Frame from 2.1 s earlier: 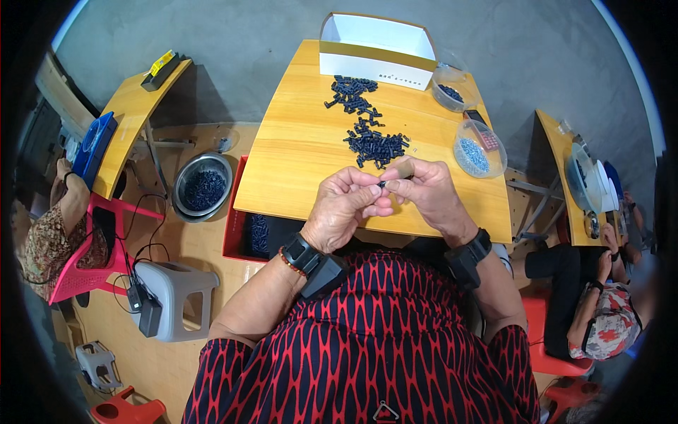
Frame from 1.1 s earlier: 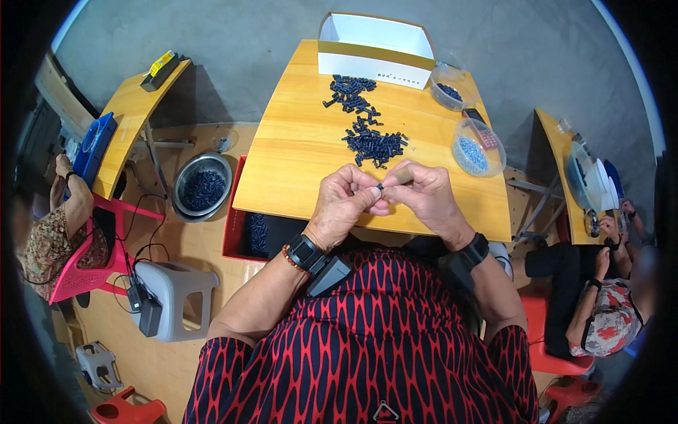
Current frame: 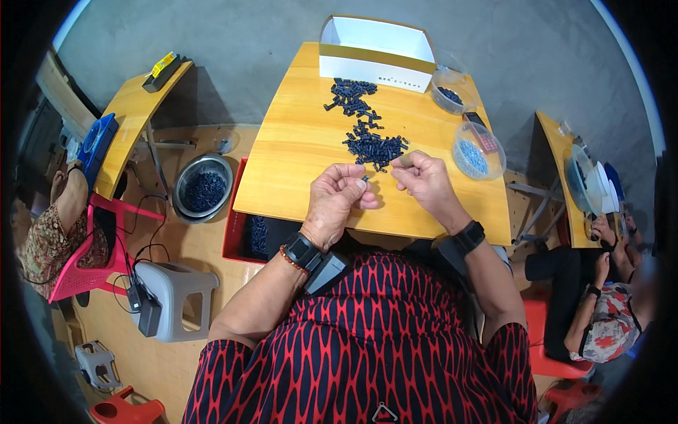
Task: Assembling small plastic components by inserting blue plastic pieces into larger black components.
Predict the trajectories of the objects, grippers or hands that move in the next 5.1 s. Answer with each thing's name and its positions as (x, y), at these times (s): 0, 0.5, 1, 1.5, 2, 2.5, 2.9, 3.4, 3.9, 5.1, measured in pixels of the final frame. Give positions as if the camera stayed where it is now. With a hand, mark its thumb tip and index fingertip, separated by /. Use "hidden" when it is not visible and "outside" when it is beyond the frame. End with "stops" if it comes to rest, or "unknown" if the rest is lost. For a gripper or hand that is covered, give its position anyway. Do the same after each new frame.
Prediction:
small black plastic component: (364, 179) (357, 174) (371, 182) (375, 184) (378, 184) (379, 189) (377, 184) (378, 183) (381, 189) hidden
left hand: (364, 181)/(364, 176) (357, 178)/(358, 171) (368, 185)/(369, 183) (373, 187)/(373, 183) (376, 188)/(377, 185) (381, 190)/(383, 188) (371, 185)/(376, 186) (371, 183)/(380, 187) (377, 190)/(379, 195) (224, 160)/(222, 163)
right hand: (394, 174)/(395, 170) (387, 169)/(388, 166) (391, 176)/(385, 171) (387, 175)/(384, 173) (387, 176)/(385, 175) (386, 187)/(386, 186) (386, 188)/(381, 170) (377, 196)/(385, 185) (376, 205)/(383, 194) (394, 170)/(391, 165)

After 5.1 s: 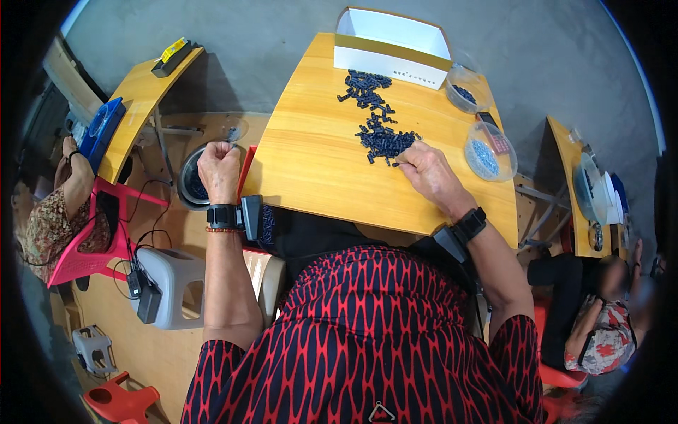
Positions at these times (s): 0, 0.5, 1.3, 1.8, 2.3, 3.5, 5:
small black plastic component: (395, 164) (399, 170) (375, 183) (374, 175) (383, 178) (385, 179) (371, 171)
left hand: (232, 148)/(231, 150) (232, 153)/(229, 153) (374, 183)/(370, 180) (369, 174)/(372, 173) (376, 178)/(382, 176) (379, 176)/(383, 176) (365, 168)/(368, 169)
right hand: (405, 166)/(403, 161) (410, 172)/(411, 169) (422, 163)/(420, 157) (433, 152)/(435, 151) (397, 178)/(396, 176) (393, 177)/(395, 176) (394, 164)/(397, 160)

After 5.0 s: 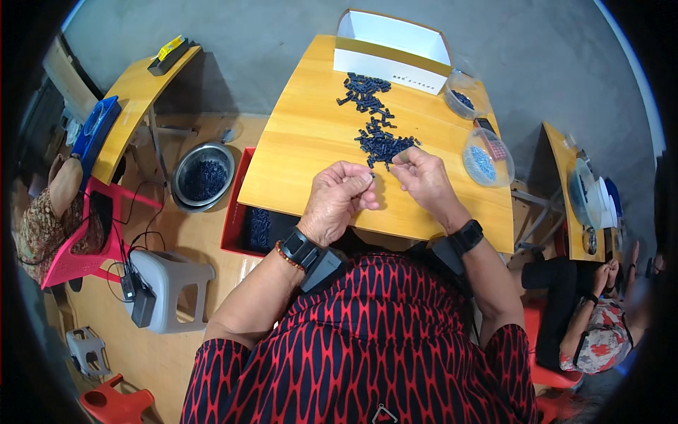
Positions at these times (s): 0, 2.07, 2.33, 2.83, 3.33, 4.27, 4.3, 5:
small black plastic component: (372, 176) (389, 190) (389, 190) (391, 191) (405, 190) (393, 190) (394, 191) hidden
left hand: (366, 173)/(369, 173) (383, 190)/(388, 188) (383, 190)/(388, 188) (385, 191)/(393, 189) (398, 193)/(403, 196) (387, 186)/(390, 193) (386, 186)/(390, 192) (227, 142)/(221, 145)
right hand: (394, 169)/(397, 165) (400, 185)/(395, 175) (400, 185)/(395, 175) (399, 190)/(397, 182) (410, 195)/(405, 182) (391, 203)/(399, 194) (390, 204)/(399, 195) (389, 162)/(389, 156)

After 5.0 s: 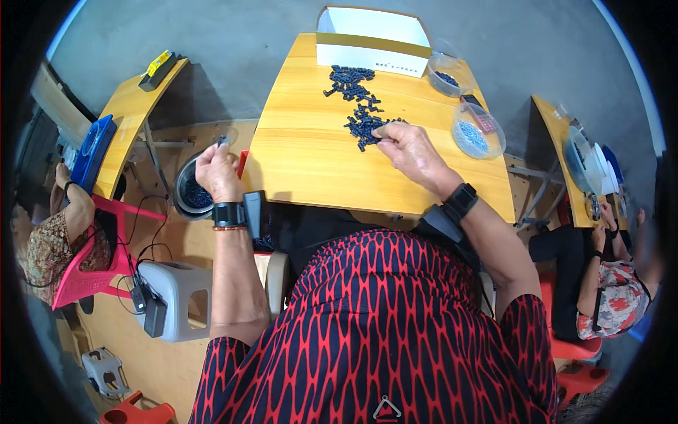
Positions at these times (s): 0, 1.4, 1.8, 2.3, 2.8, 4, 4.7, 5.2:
small black plastic component: hidden (391, 173) (370, 162) (369, 164) (371, 164) (377, 169) (377, 170) (369, 160)
left hand: (224, 142)/(218, 145) (391, 175)/(389, 177) (367, 160)/(370, 162) (370, 165)/(370, 164) (370, 164)/(369, 163) (376, 170)/(376, 169) (374, 169)/(375, 169) (368, 162)/(368, 160)
right hand: (381, 143)/(380, 138) (396, 180)/(395, 174) (424, 126)/(422, 124) (414, 125)/(414, 125) (420, 132)/(421, 134) (386, 163)/(383, 158) (386, 175)/(386, 175) (424, 132)/(422, 127)

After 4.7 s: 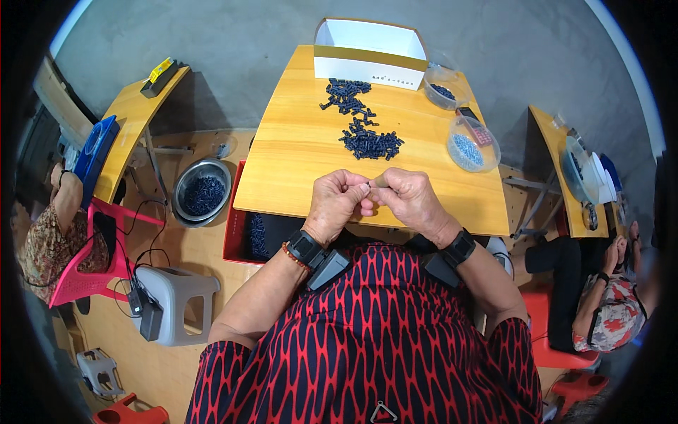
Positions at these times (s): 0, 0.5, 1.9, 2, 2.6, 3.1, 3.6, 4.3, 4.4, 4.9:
right hand: (377, 190)/(377, 190) (417, 145)/(415, 140) (378, 174)/(373, 171) (377, 174)/(372, 169) (376, 175)/(373, 172) (378, 174)/(375, 172) (373, 179)/(372, 180) (368, 191)/(367, 177) (370, 190)/(372, 179) (367, 194)/(368, 182)

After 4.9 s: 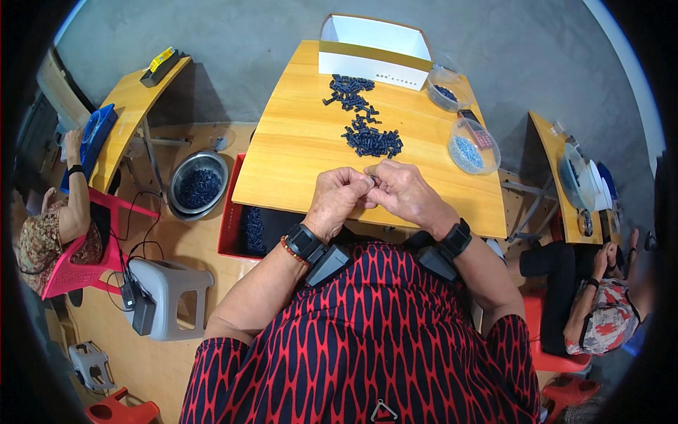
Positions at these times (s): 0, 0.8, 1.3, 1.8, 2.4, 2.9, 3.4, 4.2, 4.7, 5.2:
pinch of light blue plastic pieces: hidden hidden hidden hidden (466, 143) (436, 131) (417, 147) stops
left hand: (370, 178)/(369, 187) (359, 175)/(360, 179) (211, 142)/(209, 146) (235, 185)/(239, 189) (251, 206)/(253, 211) (253, 209)/(258, 210) (251, 211)/(258, 212) (250, 215)/(253, 219) (257, 212)/(259, 219) (250, 218)/(254, 220)
right hand: (370, 192)/(371, 180) (367, 188)/(367, 177) (469, 152)/(468, 139) (463, 158)/(465, 145) (468, 152)/(464, 147) (437, 134)/(434, 129) (427, 147)/(419, 143) (437, 164)/(430, 160) (436, 168)/(429, 164) (431, 168)/(430, 166)

